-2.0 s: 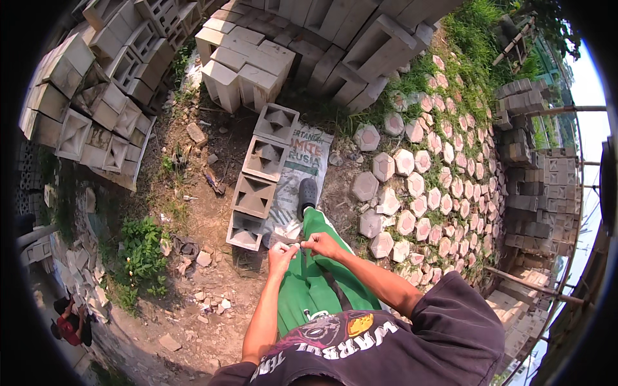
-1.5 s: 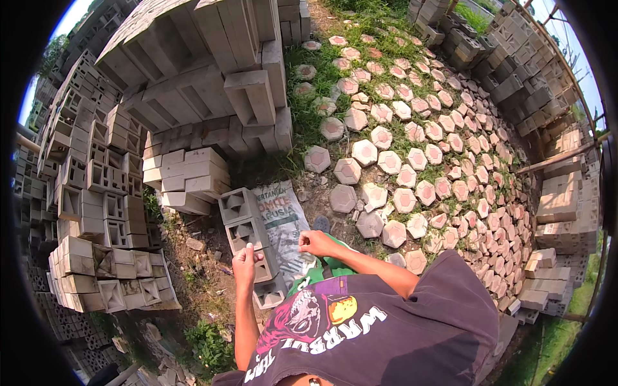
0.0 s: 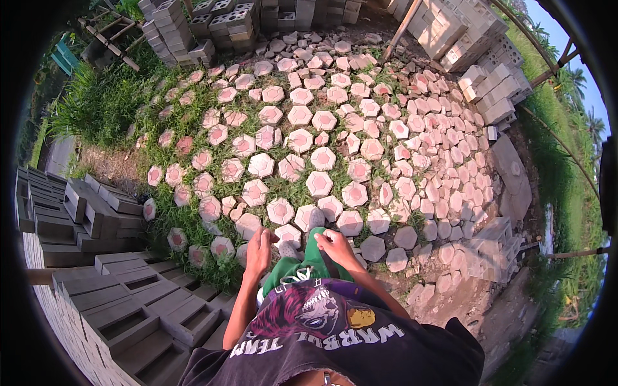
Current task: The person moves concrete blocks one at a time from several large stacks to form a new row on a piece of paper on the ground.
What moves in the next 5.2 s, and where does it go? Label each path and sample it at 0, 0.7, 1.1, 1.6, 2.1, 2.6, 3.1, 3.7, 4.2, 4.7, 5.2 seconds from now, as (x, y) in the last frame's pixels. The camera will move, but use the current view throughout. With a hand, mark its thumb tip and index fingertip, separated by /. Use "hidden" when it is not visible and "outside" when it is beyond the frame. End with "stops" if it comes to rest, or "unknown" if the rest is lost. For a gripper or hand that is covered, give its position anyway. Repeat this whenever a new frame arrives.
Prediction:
left hand: (265, 231)/(272, 239) (296, 126)/(298, 142) (305, 73)/(303, 86) (294, 39)/(291, 43) (285, 15)/(280, 18) outside outside outside outside outside outside
right hand: (317, 236)/(323, 245) (329, 138)/(332, 140) (322, 84)/(328, 90) (309, 43)/(311, 52) (293, 15)/(296, 16) outside/(309, 3) outside outside outside outside outside

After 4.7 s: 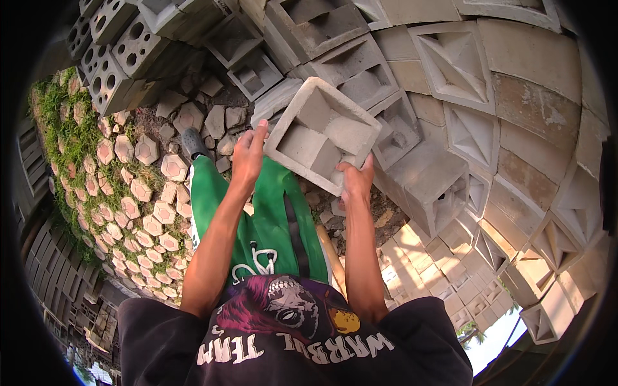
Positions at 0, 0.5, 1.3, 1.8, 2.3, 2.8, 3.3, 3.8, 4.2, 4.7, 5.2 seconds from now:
cream square concrete ventilation block: (323, 135) (255, 192) (126, 262) (95, 270) (83, 279) (86, 296) (92, 306) (99, 315) (108, 328) (121, 337) (134, 345)
left hand: (264, 125)/(261, 132) (204, 185)/(229, 178) (134, 274)/(130, 256) (112, 288)/(106, 271) (100, 296)/(94, 282) (101, 307)/(96, 297) (108, 318)/(102, 310) (114, 326)/(110, 317) (120, 337)/(118, 330) (135, 346)/(131, 339) (147, 351)/(143, 345)
right hand: (340, 164)/(357, 142) (278, 199)/(280, 169) (102, 220)/(116, 219) (80, 244)/(85, 246) (71, 260)/(74, 259) (75, 279)/(77, 278) (85, 296)/(87, 294) (93, 308)/(95, 307) (102, 319)/(104, 318) (115, 329)/(118, 328) (130, 343)/(131, 340)

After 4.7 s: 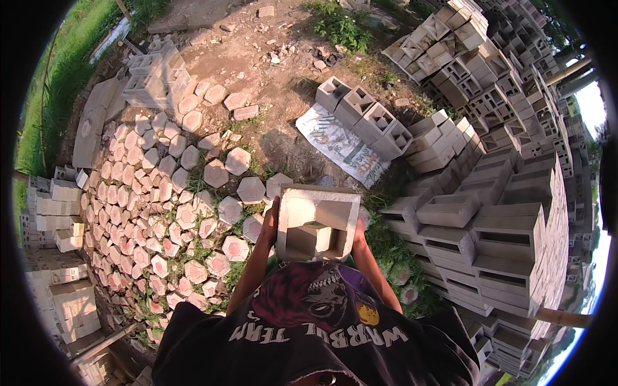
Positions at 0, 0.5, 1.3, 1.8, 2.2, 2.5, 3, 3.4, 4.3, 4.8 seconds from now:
cream square concrete ventilation block: (318, 225) (301, 130) (296, 51) (323, 40) (320, 68) (322, 78) (327, 79) (329, 82) stops
left hand: (267, 199)/(285, 204) (256, 120)/(271, 128) (278, 46)/(281, 56) (306, 41)/(307, 43) (311, 66)/(308, 69) (310, 77)/(308, 78) (316, 80)/(315, 84) (317, 84)/(315, 87) (323, 75)/(323, 84) (324, 77)/(324, 85)
right hand: (346, 210)/(337, 209) (331, 112)/(320, 125) (326, 59)/(316, 67) (344, 57)/(333, 58) (333, 84)/(328, 95) (327, 87)/(327, 96) (333, 87)/(336, 93) (336, 88)/(339, 94) (326, 99)/(331, 102) (327, 100)/(332, 103)

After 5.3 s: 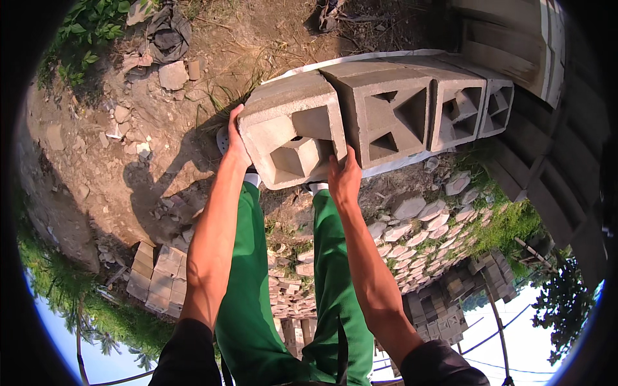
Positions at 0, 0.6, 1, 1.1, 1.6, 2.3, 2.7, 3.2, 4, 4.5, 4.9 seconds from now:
left hand: (241, 104)/(268, 107) (243, 187)/(253, 191) (287, 343)/(278, 336) (309, 356)/(293, 353) (404, 357)/(390, 356) (457, 335)/(455, 333) (474, 325)/(473, 322) (454, 330)/(457, 328) (446, 333)/(444, 330) stops
right hand: (334, 156)/(344, 146) (314, 220)/(328, 206) (299, 342)/(305, 337) (307, 357)/(313, 350) (377, 371)/(365, 366) (437, 344)/(431, 339) (450, 331)/(447, 329) (445, 333)/(442, 333) (431, 332)/(429, 331) stops

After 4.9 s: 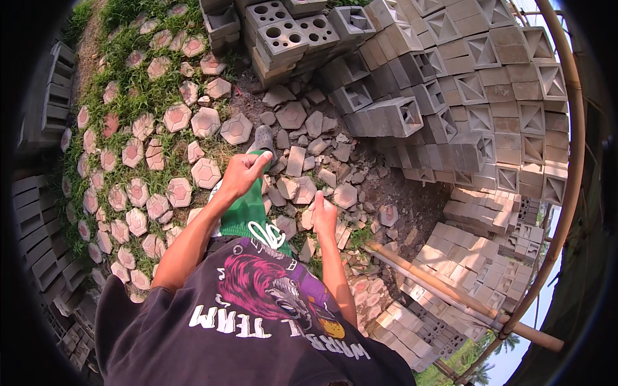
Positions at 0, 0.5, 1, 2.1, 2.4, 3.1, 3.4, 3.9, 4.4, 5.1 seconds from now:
gray square concrete ventilation block: (353, 96) (353, 96) (353, 96) (350, 101) (351, 100) (340, 103) (324, 114) (314, 128) (185, 126) (58, 176)
left hand: (269, 158)/(258, 176) (302, 115)/(299, 122) (300, 111)/(300, 119) (341, 98)/(331, 100) (340, 98)/(332, 100) (331, 108)/(320, 108) (317, 121)/(303, 114) (301, 147)/(277, 136) (197, 191)/(139, 202) (77, 232)/(76, 214)
right hand: (320, 193)/(311, 210) (354, 161)/(354, 176) (359, 140)/(359, 150) (346, 117)/(342, 121) (345, 126)/(342, 131) (350, 98)/(350, 101) (327, 105)/(316, 114) (328, 95)/(323, 112) (176, 32)/(192, 70) (33, 145)/(48, 159)

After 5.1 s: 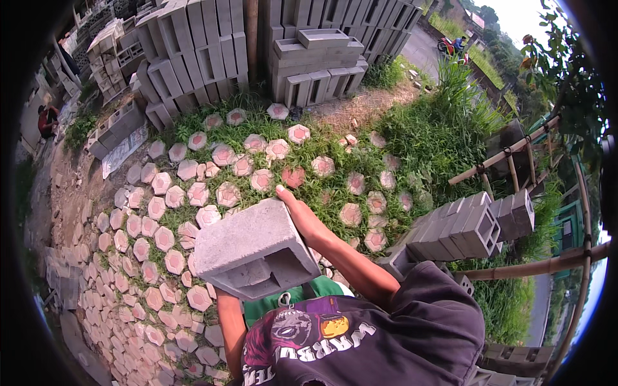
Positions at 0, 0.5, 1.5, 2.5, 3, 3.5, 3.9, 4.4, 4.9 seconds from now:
gray square concrete ventilation block: (256, 251) (212, 183) (140, 122) (108, 92) (123, 96) (133, 103) stops
left hand: (205, 250)/(220, 239) (169, 190)/(183, 184) (115, 133)/(126, 130) (98, 95)/(99, 100) (114, 96)/(115, 101) (126, 103)/(127, 109) stops
right hand: (286, 189)/(270, 204) (228, 150)/(223, 162) (152, 102)/(149, 114) (121, 77)/(119, 87) (133, 89)/(134, 96) (142, 94)/(144, 102) stops

